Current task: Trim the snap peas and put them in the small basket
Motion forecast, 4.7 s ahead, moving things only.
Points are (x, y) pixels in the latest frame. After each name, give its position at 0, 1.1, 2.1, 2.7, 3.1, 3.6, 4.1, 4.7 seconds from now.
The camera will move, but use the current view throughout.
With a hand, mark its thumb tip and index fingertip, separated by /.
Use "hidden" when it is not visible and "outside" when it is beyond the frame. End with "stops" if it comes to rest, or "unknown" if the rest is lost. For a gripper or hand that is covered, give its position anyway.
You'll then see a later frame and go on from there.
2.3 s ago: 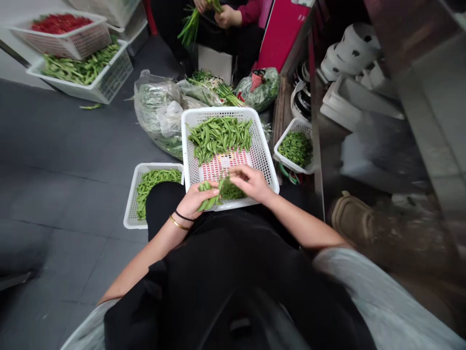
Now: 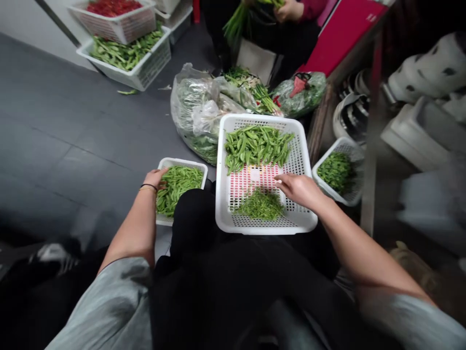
handful of green snap peas: hidden (268, 217) (265, 195) (264, 203) (262, 209) (258, 201) (254, 208) (236, 194)
left hand: (173, 169)/(168, 170) (279, 213)/(275, 215) (275, 202)/(268, 203) (253, 186)/(250, 186) (269, 208)/(260, 208) (264, 200)/(251, 200) (270, 217)/(260, 211) (242, 186)/(242, 184)
right hand: (275, 184)/(273, 180) (278, 205)/(277, 211) (270, 192)/(272, 199) (266, 170)/(266, 176) (270, 205)/(271, 207) (284, 193)/(281, 194) (272, 209)/(275, 215) (262, 178)/(266, 179)

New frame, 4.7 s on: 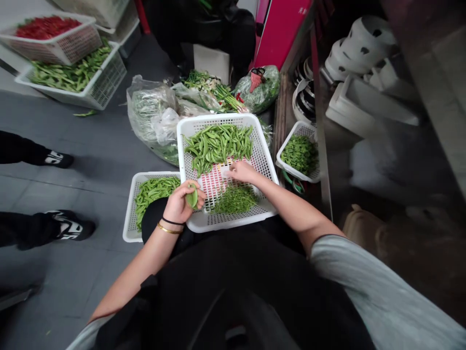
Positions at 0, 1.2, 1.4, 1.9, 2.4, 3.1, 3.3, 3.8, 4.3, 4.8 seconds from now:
handful of green snap peas: (192, 197) (208, 212) (196, 202) (211, 207) (193, 200) (213, 212) (207, 213) (210, 216) (197, 205) (209, 209)
left hand: (195, 189)/(197, 187) (216, 206)/(212, 208) (208, 201)/(205, 198) (220, 209)/(213, 209) (198, 199)/(198, 200) (220, 204)/(219, 208) (213, 203)/(219, 202) (218, 208)/(221, 208) (208, 200)/(201, 201) (222, 208)/(216, 210)
right hand: (226, 177)/(232, 176) (232, 200)/(233, 202) (239, 194)/(238, 190) (221, 198)/(223, 203) (225, 165)/(227, 166) (222, 217)/(223, 217) (222, 223)/(223, 224) (217, 199)/(220, 201) (230, 202)/(230, 197) (217, 191)/(221, 199)

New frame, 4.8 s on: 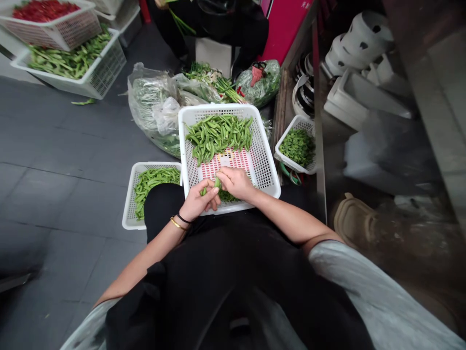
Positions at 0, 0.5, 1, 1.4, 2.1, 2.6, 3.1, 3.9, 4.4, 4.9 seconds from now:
handful of green snap peas: (208, 190) (204, 192) (201, 177) (183, 170) (188, 173) (200, 171) (193, 168) (205, 197) (163, 182) (180, 181)
left hand: (221, 189)/(216, 191) (217, 191)/(216, 196) (202, 164)/(202, 170) (185, 159)/(190, 156) (200, 166)/(198, 172) (211, 170)/(207, 171) (206, 164)/(204, 164) (217, 198)/(217, 197) (171, 174)/(172, 173) (197, 181)/(193, 181)
right hand: (216, 173)/(220, 182) (214, 187)/(221, 191) (215, 170)/(218, 175) (226, 162)/(225, 160) (223, 147)/(228, 148) (224, 185)/(224, 182) (211, 168)/(215, 170) (220, 196)/(223, 193) (235, 181)/(235, 174) (194, 173)/(201, 178)

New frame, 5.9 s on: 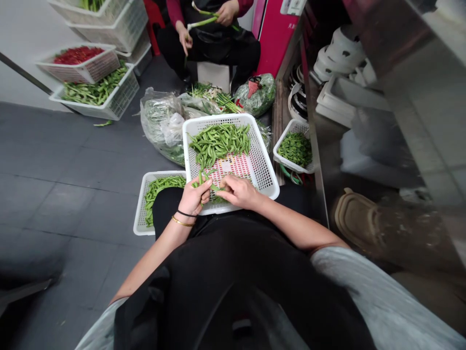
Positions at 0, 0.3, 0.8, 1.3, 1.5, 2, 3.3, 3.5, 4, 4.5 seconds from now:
handful of green snap peas: (202, 183) (209, 192) (211, 198) (186, 185) (200, 187) (187, 180) (194, 162) (194, 172) (203, 192) (206, 196)
left hand: (214, 181)/(206, 184) (220, 193)/(219, 191) (221, 195)/(221, 198) (191, 174)/(193, 179) (201, 179)/(207, 179) (196, 174)/(192, 183) (203, 153)/(199, 158) (202, 160)/(198, 167) (217, 184)/(211, 187) (218, 193)/(217, 194)
right hand: (218, 192)/(222, 191) (221, 200)/(224, 204) (221, 193)/(224, 195) (228, 192)/(228, 187) (218, 140)/(217, 137) (227, 163)/(228, 162) (226, 159)/(225, 152) (214, 174)/(216, 178) (213, 202)/(215, 203) (226, 188)/(222, 181)

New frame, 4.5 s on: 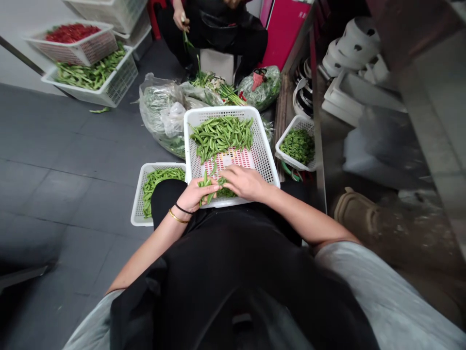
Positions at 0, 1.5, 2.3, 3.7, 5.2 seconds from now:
handful of green snap peas: (208, 189) (203, 186) (203, 190) (192, 172) (207, 175)
left hand: (220, 186)/(218, 188) (215, 179)/(212, 180) (214, 182)/(207, 186) (202, 165)/(198, 170) (219, 176)/(216, 175)
right hand: (228, 182)/(224, 175) (218, 184)/(222, 190) (224, 192)/(222, 190) (221, 173)/(224, 174) (220, 181)/(223, 184)

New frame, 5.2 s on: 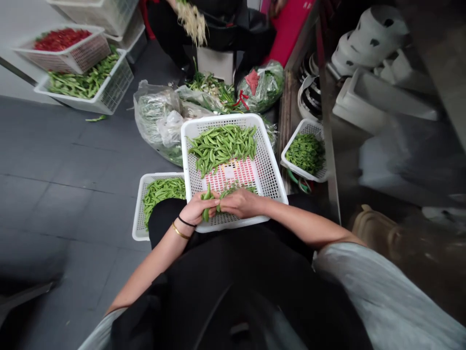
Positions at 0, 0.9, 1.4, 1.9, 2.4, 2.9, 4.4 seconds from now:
handful of green snap peas: (208, 202) (187, 187) (196, 204) (207, 206) (208, 212) (196, 198) hidden
left hand: (221, 204)/(219, 200) (192, 182)/(193, 182) (210, 199)/(208, 198) (221, 200)/(214, 198) (218, 208)/(218, 206) (208, 195)/(200, 192) unknown
right hand: (223, 208)/(227, 209) (226, 197)/(228, 202) (231, 169)/(232, 173) (226, 212)/(230, 212) (225, 199)/(231, 204) (239, 192)/(241, 195) (224, 168)/(224, 168)

